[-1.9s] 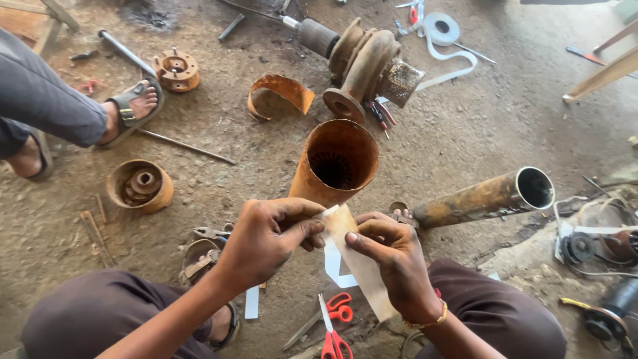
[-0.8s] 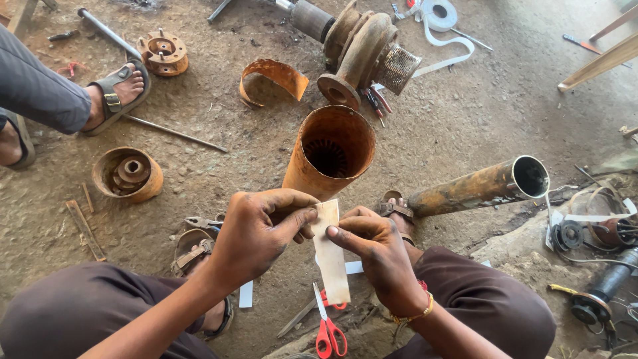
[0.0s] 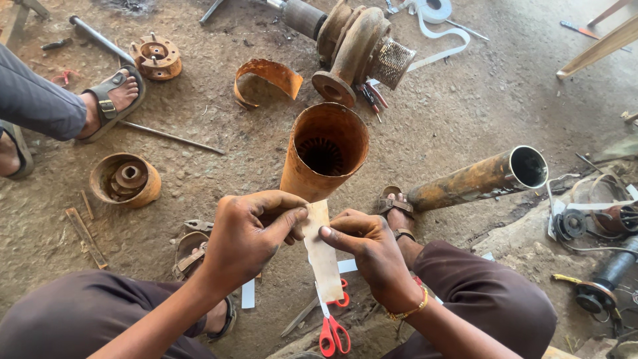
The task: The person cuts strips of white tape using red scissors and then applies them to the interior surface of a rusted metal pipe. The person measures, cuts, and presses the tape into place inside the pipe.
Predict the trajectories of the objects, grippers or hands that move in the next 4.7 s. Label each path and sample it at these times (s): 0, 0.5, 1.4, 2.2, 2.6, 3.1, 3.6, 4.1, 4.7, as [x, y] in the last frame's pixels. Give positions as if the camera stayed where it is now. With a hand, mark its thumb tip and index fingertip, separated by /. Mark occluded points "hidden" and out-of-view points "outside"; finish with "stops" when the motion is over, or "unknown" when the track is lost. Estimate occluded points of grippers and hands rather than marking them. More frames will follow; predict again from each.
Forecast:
stained beige template strip: [323, 251] [301, 212] [287, 245] [224, 287] [201, 292] [289, 254] [223, 281] [243, 268] [242, 282]
red-handled scissors: [330, 323] [330, 323] [330, 323] [330, 323] [321, 318] [318, 316] [309, 295] [324, 272] [328, 274]
long white tape strip: [347, 265] hidden hidden [364, 256] [316, 261] [313, 262] [306, 238] [324, 227] [324, 228]
left hand: [299, 211]/[307, 208] [264, 177]/[269, 173] [254, 233]/[247, 207] [293, 277]/[294, 274] [273, 264]/[269, 266] [283, 249]/[276, 250] [266, 220]/[267, 227] [287, 222]/[290, 233] [294, 232]/[300, 245]
right hand: [326, 233]/[321, 240] [307, 241]/[304, 246] [316, 253]/[317, 249] [311, 267]/[314, 260] [326, 329]/[331, 330] [319, 328]/[325, 324] [320, 312]/[314, 315] [343, 295]/[321, 291] [345, 303]/[330, 300]

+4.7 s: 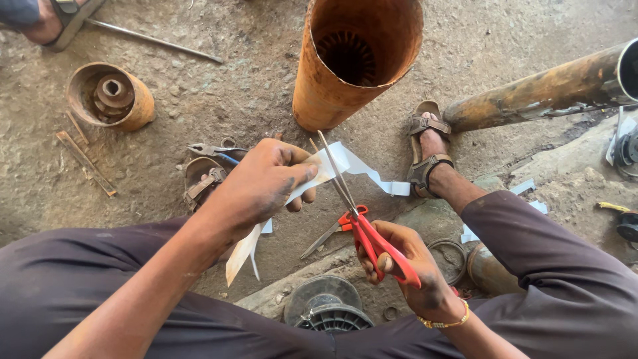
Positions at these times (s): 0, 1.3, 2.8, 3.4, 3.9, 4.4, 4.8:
stained beige template strip: [251, 234] [257, 238] [253, 247] [280, 212] [193, 206] [223, 181] [250, 159]
red-handled scissors: [360, 221] [363, 220] [366, 221] [382, 202] [371, 226] [322, 238] [322, 202]
long white tape strip: [361, 168] [366, 170] [362, 173] [347, 193] [347, 193] [324, 204] [306, 165]
cut white tape piece: hidden hidden hidden [278, 249] [252, 225] [226, 200] [226, 200]
left hand: [316, 170]/[323, 186] [320, 168]/[330, 181] [317, 171]/[324, 184] [321, 168]/[329, 181] [274, 198]/[262, 187] [259, 165]/[259, 167] [248, 143]/[242, 133]
right hand: [385, 263]/[361, 249] [380, 257]/[369, 253] [381, 261]/[381, 258] [389, 236]/[390, 238] [385, 244]/[395, 238] [329, 241]/[326, 239] [270, 186]/[266, 178]

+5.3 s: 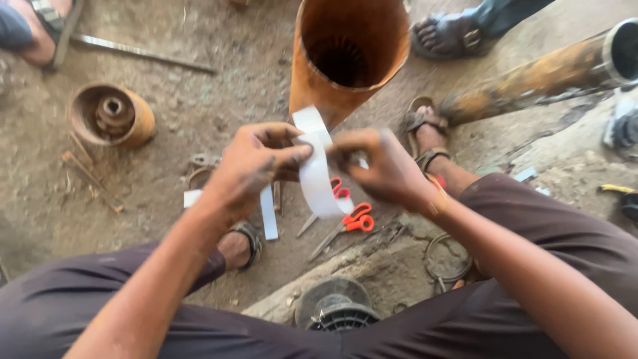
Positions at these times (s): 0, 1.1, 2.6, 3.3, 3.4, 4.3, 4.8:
stained beige template strip: [313, 160] [407, 120] [412, 155] [416, 152] [416, 153] [404, 131] [347, 105]
long white tape strip: [334, 204] [530, 175] [504, 196] [507, 199] [509, 199] [505, 204] [472, 216]
left hand: [305, 152]/[311, 148] [394, 149]/[403, 136] [408, 146]/[409, 134] [406, 138]/[409, 124] [405, 138]/[408, 124] [394, 102]/[396, 98] [303, 39]/[297, 36]
right hand: [342, 167]/[326, 156] [421, 156]/[429, 130] [420, 149]/[422, 142] [436, 142]/[443, 118] [435, 142]/[443, 116] [389, 176]/[381, 148] [383, 168]/[372, 174]

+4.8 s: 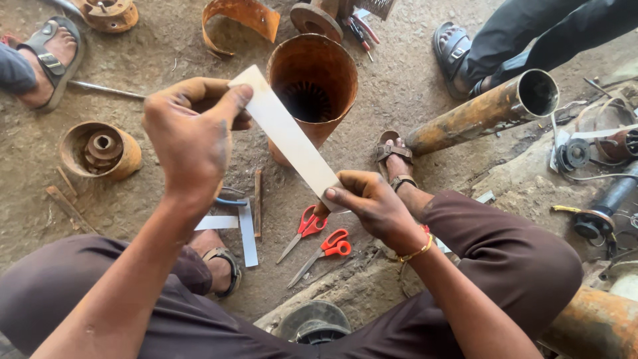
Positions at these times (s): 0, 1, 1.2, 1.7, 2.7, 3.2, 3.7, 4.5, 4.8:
stained beige template strip: [289, 138] [306, 261] [273, 275] [236, 255] [223, 226] [210, 214] [259, 205] stops
red-handled scissors: [302, 231] [302, 231] [302, 231] [302, 231] [283, 244] [263, 210] stops
long white tape strip: [341, 210] hidden hidden [311, 217] [307, 190] [293, 165] [299, 176] stops
left hand: [245, 86]/[241, 84] [313, 248]/[323, 242] [308, 244]/[317, 243] [257, 213]/[256, 206] [251, 183]/[253, 185] [238, 167]/[245, 167] [267, 198]/[275, 206] stops
right hand: [328, 192]/[322, 198] [339, 244]/[336, 242] [332, 240]/[331, 240] [302, 256]/[302, 254] [313, 287]/[322, 280] [320, 253]/[304, 242] [319, 253]/[315, 250] [321, 257]/[322, 255] [322, 256]/[323, 255]

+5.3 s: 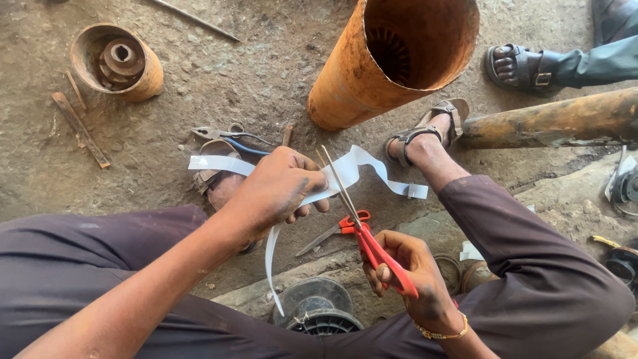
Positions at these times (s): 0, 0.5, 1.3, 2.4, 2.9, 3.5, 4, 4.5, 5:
stained beige template strip: [311, 191] [312, 192] [314, 192] [308, 197] [309, 197] [297, 180] [305, 202] [308, 208] [314, 196]
red-handled scissors: [362, 231] [362, 232] [363, 232] [362, 237] [362, 237] [349, 222] [322, 225] [339, 220] [339, 220]
long white tape strip: [365, 158] [366, 158] [364, 160] [359, 162] [360, 169] [330, 179] stops
cut white tape piece: hidden hidden hidden hidden hidden [307, 212] [313, 208] [316, 205] [334, 195]
left hand: [323, 183]/[328, 196] [323, 182]/[328, 196] [324, 181]/[328, 194] [321, 184]/[324, 199] [320, 184]/[323, 198] [298, 166]/[299, 163] [305, 202]/[301, 191] [298, 196]/[301, 186] [298, 180]/[297, 172]
right hand: [380, 271]/[369, 261] [380, 273]/[368, 262] [379, 273]/[371, 262] [377, 276]/[373, 266] [379, 276]/[377, 269] [363, 247]/[372, 240] [327, 228]/[327, 218] [314, 181]/[302, 186] [316, 189]/[326, 190]

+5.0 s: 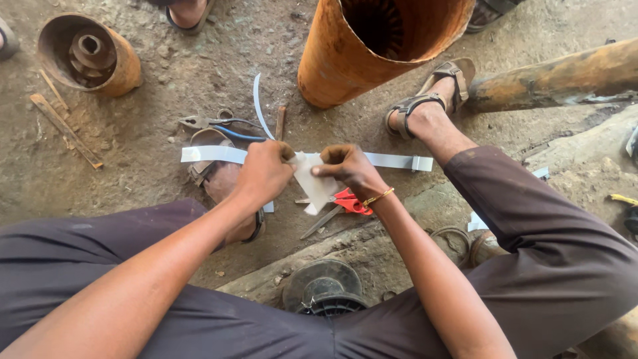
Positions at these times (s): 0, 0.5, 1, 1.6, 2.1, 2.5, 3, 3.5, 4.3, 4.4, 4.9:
stained beige template strip: [312, 179] [282, 153] [274, 138] [311, 149] [318, 119] [332, 119] [326, 115] [330, 125] [389, 185] [388, 188] [385, 195]
red-handled scissors: [338, 199] [338, 199] [338, 199] [338, 199] [338, 199] [338, 199] [335, 199] [359, 250] [450, 158] [443, 159] [425, 163]
long white tape strip: [374, 160] [374, 160] [337, 155] [392, 172] [352, 175] [345, 170] [339, 161] [362, 166] [398, 164] [398, 165] [395, 169]
cut white tape piece: [321, 189] [342, 194] [339, 200] [339, 200] [339, 200] [339, 200] [339, 200] [339, 200] hidden hidden hidden
left hand: [292, 165]/[291, 156] [270, 151]/[270, 150] [256, 133]/[250, 126] [300, 131]/[304, 133] [307, 87]/[310, 76] [320, 84]/[322, 73] [323, 86]/[319, 85] [319, 111]/[325, 104] [385, 180]/[396, 163] [386, 179]/[401, 164] [384, 194]/[381, 185]
right hand: [313, 171]/[324, 171] [357, 176]/[357, 173] [285, 175]/[283, 148] [327, 175]/[325, 165] [370, 193]/[369, 193] [355, 191]/[352, 189] [347, 189]/[347, 184] [386, 275]/[381, 256] [408, 178]/[424, 166] [409, 181]/[423, 170] [401, 186]/[417, 175]

